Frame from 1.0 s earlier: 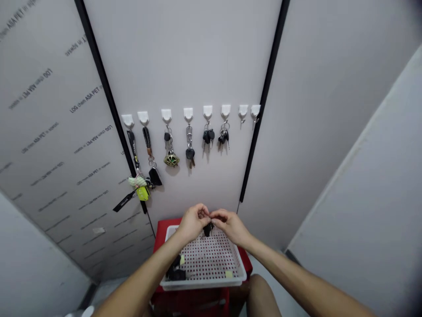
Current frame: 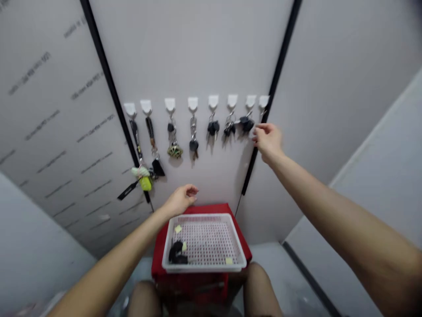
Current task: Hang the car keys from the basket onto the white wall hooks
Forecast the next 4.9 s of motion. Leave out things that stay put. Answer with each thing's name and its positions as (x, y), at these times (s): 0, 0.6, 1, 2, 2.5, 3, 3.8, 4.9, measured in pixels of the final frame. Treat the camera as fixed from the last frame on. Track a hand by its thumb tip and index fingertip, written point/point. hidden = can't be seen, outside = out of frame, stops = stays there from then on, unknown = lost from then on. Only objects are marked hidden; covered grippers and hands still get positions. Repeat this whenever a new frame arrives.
strap keychain with neon green charm: (142, 173) (142, 173) (142, 173) (142, 173) (142, 173) (142, 173) (142, 173) (120, 155)
black fob with braided leather strap: (156, 159) (156, 159) (156, 159) (156, 159) (156, 159) (156, 159) (156, 159) (118, 103)
keychain with round gold ornament: (174, 147) (174, 147) (174, 147) (174, 147) (174, 147) (174, 147) (174, 147) (159, 116)
black car keys on a ring: (177, 257) (177, 257) (176, 259) (226, 182) (265, 121) (260, 130) stops
single black key with yellow tag: (177, 247) (178, 247) (196, 232) stops
left hand: (195, 201)/(199, 195) (171, 234)/(180, 230) (175, 236)/(183, 231) (224, 180)/(227, 178) (257, 139)/(259, 129) (221, 169)/(219, 160) (181, 154)/(151, 121) (126, 104)/(124, 106)

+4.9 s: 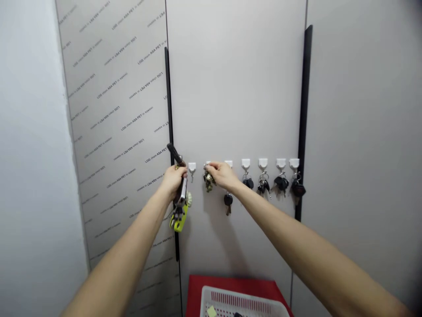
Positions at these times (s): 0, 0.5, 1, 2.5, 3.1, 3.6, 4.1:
strap keychain with neon green charm: (179, 210) (225, 290) (214, 306) stops
black fob with braided leather strap: (178, 167) (239, 314) hidden hidden hidden hidden hidden
keychain with round gold ornament: (209, 180) (246, 294) outside stops
keys with long silver clip: (228, 199) (228, 199) (229, 193) (221, 158) hidden hidden hidden
bunch of black and silver keys: (263, 187) (263, 187) (263, 187) (263, 187) (276, 166) hidden hidden
bunch of black car keys: (281, 184) (281, 184) (281, 184) (281, 184) (282, 183) (282, 183) (283, 163)
left hand: (188, 172)/(186, 172) (236, 281)/(235, 279) (235, 201)/(228, 194) (222, 152)/(223, 152) (243, 301)/(247, 303) (226, 260)/(227, 256) (226, 291)/(229, 272)
right hand: (208, 168)/(207, 175) (242, 280)/(244, 293) (249, 188)/(253, 178) (264, 261)/(256, 253) (281, 164)/(276, 166) (285, 196)/(283, 189) (295, 162)/(293, 165)

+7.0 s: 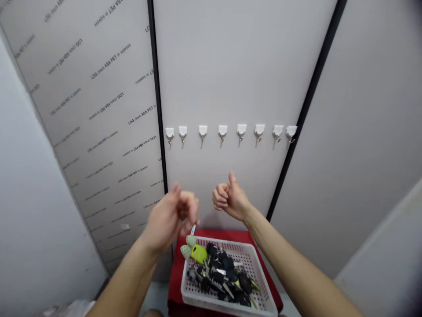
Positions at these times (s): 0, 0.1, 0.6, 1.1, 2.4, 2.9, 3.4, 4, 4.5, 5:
strap keychain with neon green charm: (196, 252) (196, 252) (196, 252) (198, 250) (227, 220) (211, 234) (193, 220) (177, 184) (172, 185) (170, 186)
left hand: (179, 190)/(196, 218) (198, 177)/(207, 211) (209, 176)/(214, 205) (194, 241)/(191, 237) (202, 230)/(204, 230) (207, 216)/(204, 218) (189, 195)/(189, 195) (171, 143)/(172, 149) (168, 174)/(164, 167) (205, 258)/(209, 252)
right hand: (230, 173)/(229, 198) (231, 170)/(228, 197) (234, 176)/(232, 200) (195, 245)/(198, 241) (225, 223)/(225, 216) (209, 220)/(204, 235) (187, 197)/(187, 207) (174, 154)/(175, 164) (188, 183)/(186, 187) (227, 262)/(217, 253)

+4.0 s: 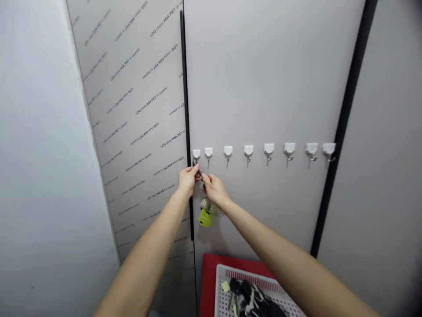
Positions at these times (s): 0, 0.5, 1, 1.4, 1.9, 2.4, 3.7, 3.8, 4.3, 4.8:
strap keychain with neon green charm: (204, 204) (198, 205) stops
black fob with braided leather strap: hidden hidden hidden hidden hidden (247, 274) (212, 202) (212, 202) (218, 205) (216, 205)
left hand: (200, 165)/(200, 170) (197, 194)/(192, 187) (240, 295)/(243, 289) (238, 290)/(244, 287) outside (252, 286)/(250, 285) (218, 215)/(217, 212) (218, 215)/(218, 213) (225, 220)/(223, 216) (225, 225)/(221, 222)
right hand: (203, 175)/(203, 184) (216, 204)/(214, 207) (268, 305)/(253, 291) (270, 305)/(262, 301) outside/(258, 305) (275, 303)/(268, 294) (212, 169)/(207, 174) (213, 170)/(207, 176) (230, 213)/(226, 209) (264, 312)/(250, 290)

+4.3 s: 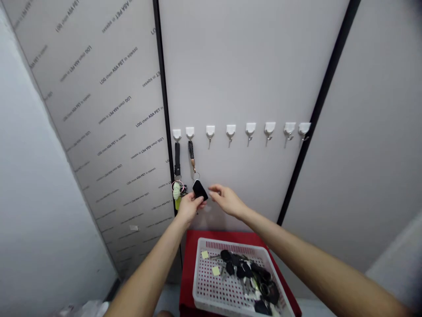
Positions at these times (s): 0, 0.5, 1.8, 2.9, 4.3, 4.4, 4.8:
black fob with braided leather strap: (198, 185) (196, 184) (191, 177) stops
keys with long silver clip: hidden (227, 257) (233, 224) (220, 186) (217, 161) stops
bunch of black and silver keys: hidden hidden hidden hidden (223, 253) (222, 241) (226, 235)
left hand: (204, 198)/(203, 194) (203, 202)/(201, 200) (219, 222)/(214, 214) (212, 168)/(209, 161) (221, 244)/(222, 239) (223, 234)/(221, 229) (223, 218)/(221, 214)
right hand: (210, 191)/(206, 188) (235, 269)/(225, 254) (232, 216)/(232, 214) (216, 174)/(214, 178) (248, 263)/(236, 256) (245, 254)/(231, 238) (230, 235)/(227, 230)

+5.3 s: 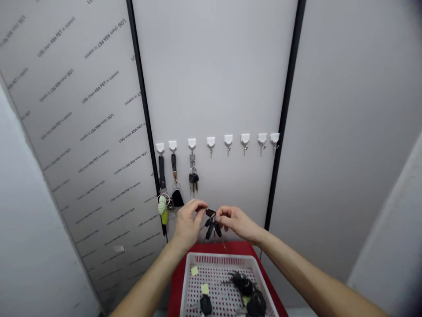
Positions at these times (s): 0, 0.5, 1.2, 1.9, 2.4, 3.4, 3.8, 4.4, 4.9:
bunch of black-headed keys: hidden hidden hidden (221, 256) (219, 232) (228, 161) stops
bunch of black and silver keys: (213, 225) (212, 157) (211, 161) stops
black car keys on a ring: hidden hidden hidden hidden hidden hidden hidden (232, 255) (238, 207)
left hand: (203, 211)/(208, 210) (217, 179)/(218, 165) (226, 289)/(228, 270) (216, 255)/(217, 256) (211, 236)/(212, 231) (229, 188)/(230, 177) (239, 281)/(240, 267) (227, 263)/(230, 264) (232, 220)/(233, 208)
right hand: (217, 218)/(218, 222) (215, 150)/(215, 154) (237, 274)/(236, 273) (221, 250)/(220, 254) (226, 228)/(225, 231) (235, 153)/(231, 153) (245, 278)/(238, 271) (238, 253)/(238, 258) (241, 199)/(240, 202)

